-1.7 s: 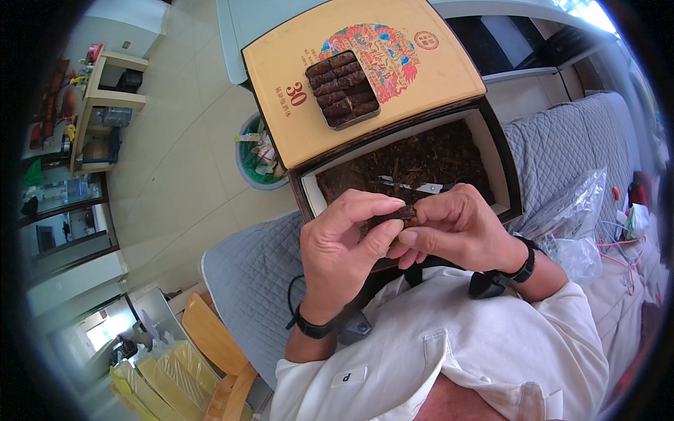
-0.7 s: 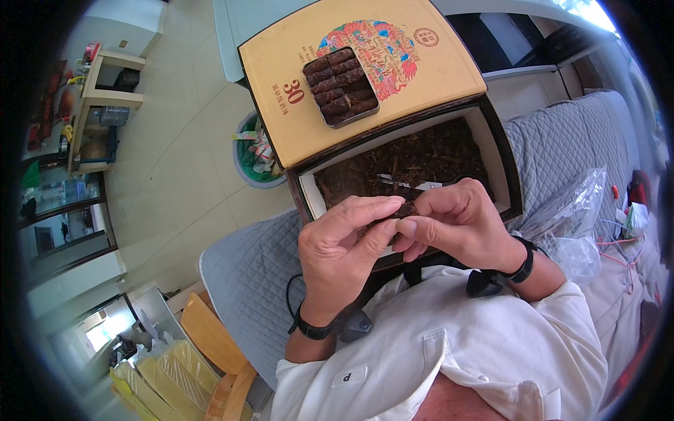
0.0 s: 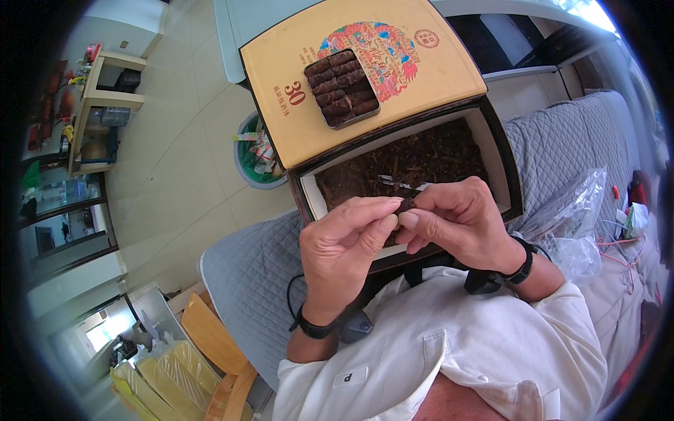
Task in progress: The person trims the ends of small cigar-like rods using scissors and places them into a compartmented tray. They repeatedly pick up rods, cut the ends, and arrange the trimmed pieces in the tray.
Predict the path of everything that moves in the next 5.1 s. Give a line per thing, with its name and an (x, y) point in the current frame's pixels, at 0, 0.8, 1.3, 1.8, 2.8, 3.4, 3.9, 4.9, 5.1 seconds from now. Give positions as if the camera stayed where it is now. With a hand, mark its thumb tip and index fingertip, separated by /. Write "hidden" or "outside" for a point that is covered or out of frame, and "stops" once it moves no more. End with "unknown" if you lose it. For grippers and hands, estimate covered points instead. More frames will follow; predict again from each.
small brown cigar roll: (402, 208) (398, 210) (393, 212) (394, 212) (400, 221) (405, 219) (380, 213) (375, 206) (368, 205)
black-handled scissors: (421, 187) (421, 187) (421, 187) (421, 187) (421, 187) (421, 187) (421, 187) (432, 190) (442, 193)
left hand: (390, 223)/(394, 200) (389, 222)/(389, 198) (393, 221)/(396, 198) (394, 225)/(392, 189) (404, 233)/(393, 218) (402, 229)/(401, 212) (368, 214)/(378, 207) (356, 206)/(371, 200) (350, 204)/(365, 196)
right hand: (408, 216)/(406, 228) (407, 224)/(416, 232) (404, 219)/(406, 227) (407, 220)/(414, 225) (419, 216)/(410, 217) (415, 219)/(411, 225) (451, 197)/(454, 191) (469, 199)/(461, 179) (479, 204)/(475, 189)

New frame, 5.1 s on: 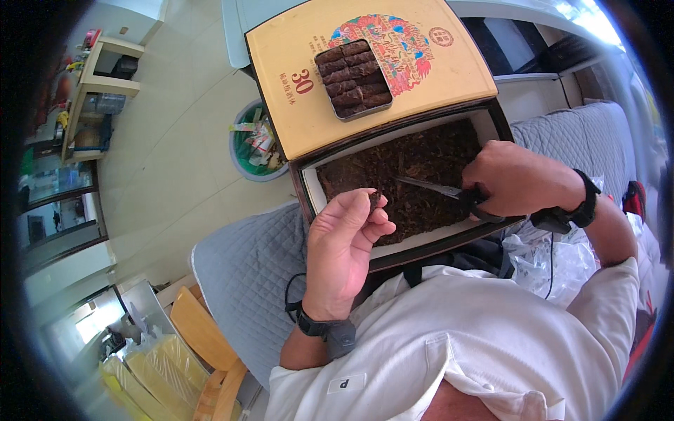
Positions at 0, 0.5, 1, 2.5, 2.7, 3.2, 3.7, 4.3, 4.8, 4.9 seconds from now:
small brown cigar roll: (374, 201) (377, 203) (392, 214) (389, 214) (387, 212) (386, 205) (388, 204) (374, 204) (379, 198) (382, 202)
black-handled scissors: (455, 193) (448, 197) (435, 201) (433, 205) (433, 204) (440, 202) (446, 223) (433, 236) (457, 200) (456, 202)
left hand: (355, 199)/(370, 192) (361, 202)/(371, 192) (383, 208)/(391, 196) (378, 209)/(383, 197) (377, 209)/(381, 193) (368, 203)/(379, 196) (379, 213)/(383, 197) (380, 223)/(378, 183) (382, 214)/(382, 191) (384, 216)/(385, 194)
right hand: (483, 205)/(480, 190) (471, 226)/(454, 201) (447, 240)/(443, 210) (450, 243)/(436, 208) (450, 240)/(438, 208) (447, 236)/(438, 206) (437, 266)/(409, 209) (431, 277)/(402, 212) (466, 233)/(457, 198) (468, 235)/(458, 203)

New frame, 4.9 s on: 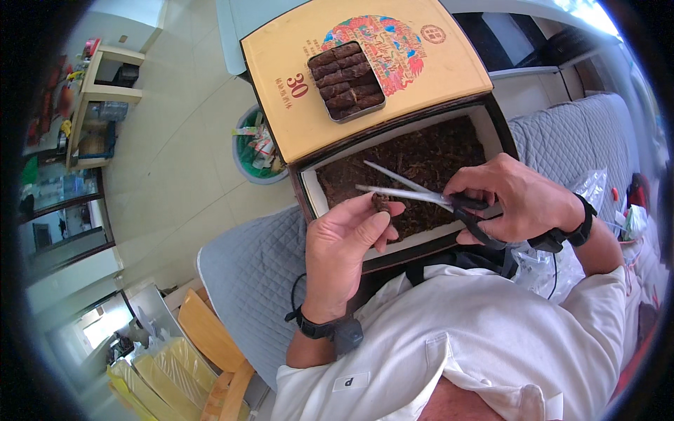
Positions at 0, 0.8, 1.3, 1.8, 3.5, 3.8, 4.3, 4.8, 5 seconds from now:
small brown cigar roll: (380, 202) (396, 213) (388, 207) (402, 212) (394, 207) (399, 209) (390, 205) (384, 204) (383, 204)
black-handled scissors: (445, 200) (430, 207) (433, 204) (430, 212) (427, 211) (427, 212) (428, 207) stops
left hand: (382, 215)/(383, 193) (395, 223)/(402, 204) (386, 218)/(390, 199) (394, 226)/(399, 205) (389, 221)/(393, 205) (394, 222)/(397, 207) (385, 213)/(389, 202) stops
right hand: (467, 232)/(456, 200) (459, 237)/(446, 206) (454, 233)/(445, 208) (454, 245)/(442, 209) (454, 243)/(444, 210) (452, 244)/(440, 210) (451, 233)/(446, 214) (448, 229)/(442, 211) (446, 229)/(441, 211)

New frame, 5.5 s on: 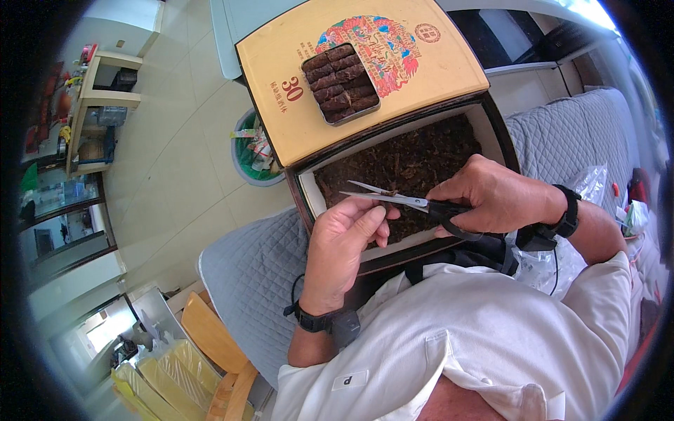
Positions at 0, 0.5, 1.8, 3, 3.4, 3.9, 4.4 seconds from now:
black-handled scissors: (425, 204) (431, 195) (422, 209) (422, 204) (425, 195) (427, 177) (431, 180)
left hand: (379, 211)/(387, 203) (371, 206)/(379, 194) (382, 215)/(382, 199) (374, 209)/(381, 202) (369, 205)/(376, 192) (370, 209)/(333, 164) (385, 216)/(386, 202)
right hand: (445, 230)/(437, 211) (444, 221)/(444, 206) (448, 247)/(442, 209) (451, 226)/(443, 209) (446, 219)/(440, 200) (454, 198)/(458, 185) (435, 221)/(429, 199)

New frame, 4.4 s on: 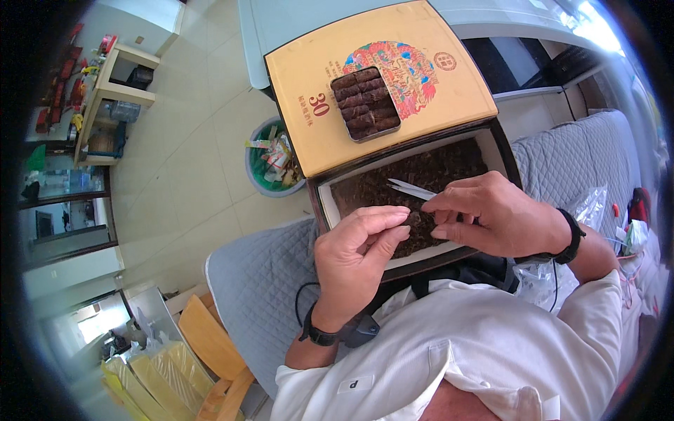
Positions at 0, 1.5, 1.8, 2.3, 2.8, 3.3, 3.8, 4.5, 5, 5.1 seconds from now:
small brown cigar roll: (408, 219) (392, 192) (385, 188) (371, 143) (366, 131) stops
left hand: (399, 229)/(401, 215) (387, 195)/(381, 178) (370, 185)/(373, 178) (336, 146)/(337, 125) (349, 111)/(352, 84) (362, 136)/(355, 88) (358, 141)/(355, 87) (364, 135)/(358, 87) (358, 134)/(358, 87) (359, 133)/(358, 86)
right hand: (445, 234)/(440, 215) (397, 210)/(403, 193) (396, 198)/(394, 188) (389, 150)/(387, 138) (382, 138)/(379, 128) (384, 134)/(380, 126) (385, 133)/(382, 128) (380, 132)/(382, 124) (382, 129)/(380, 123) (384, 125)/(380, 119)

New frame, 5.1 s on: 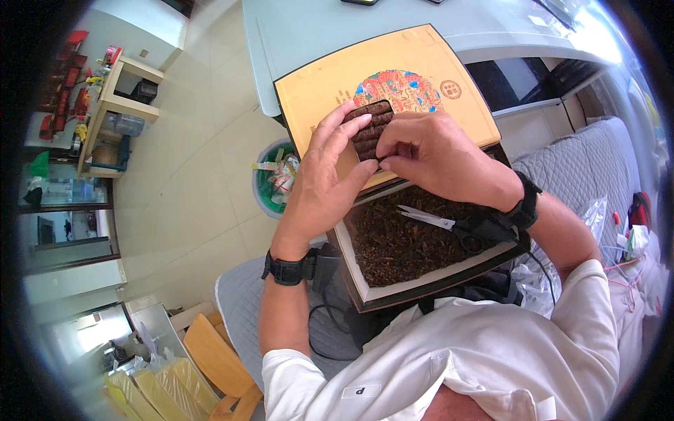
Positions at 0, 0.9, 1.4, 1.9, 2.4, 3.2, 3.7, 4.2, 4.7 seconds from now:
short brown tobacco piece: hidden hidden hidden hidden hidden hidden hidden (398, 230) (416, 237)
left hand: (369, 164)/(368, 118) (373, 162)/(352, 109) (376, 158)/(350, 108) (377, 160)/(352, 111) (377, 162)/(367, 112) (362, 185)/(314, 128) (349, 216)/(312, 166) (337, 228)/(331, 203) (415, 253)/(408, 237)
right hand: (394, 157)/(390, 151) (413, 193)/(396, 139) (419, 195)/(387, 149) (423, 192)/(387, 152) (422, 192)/(390, 149) (421, 204)/(392, 171) (405, 250)/(396, 244) (410, 240)/(404, 229) (427, 241)/(422, 244)

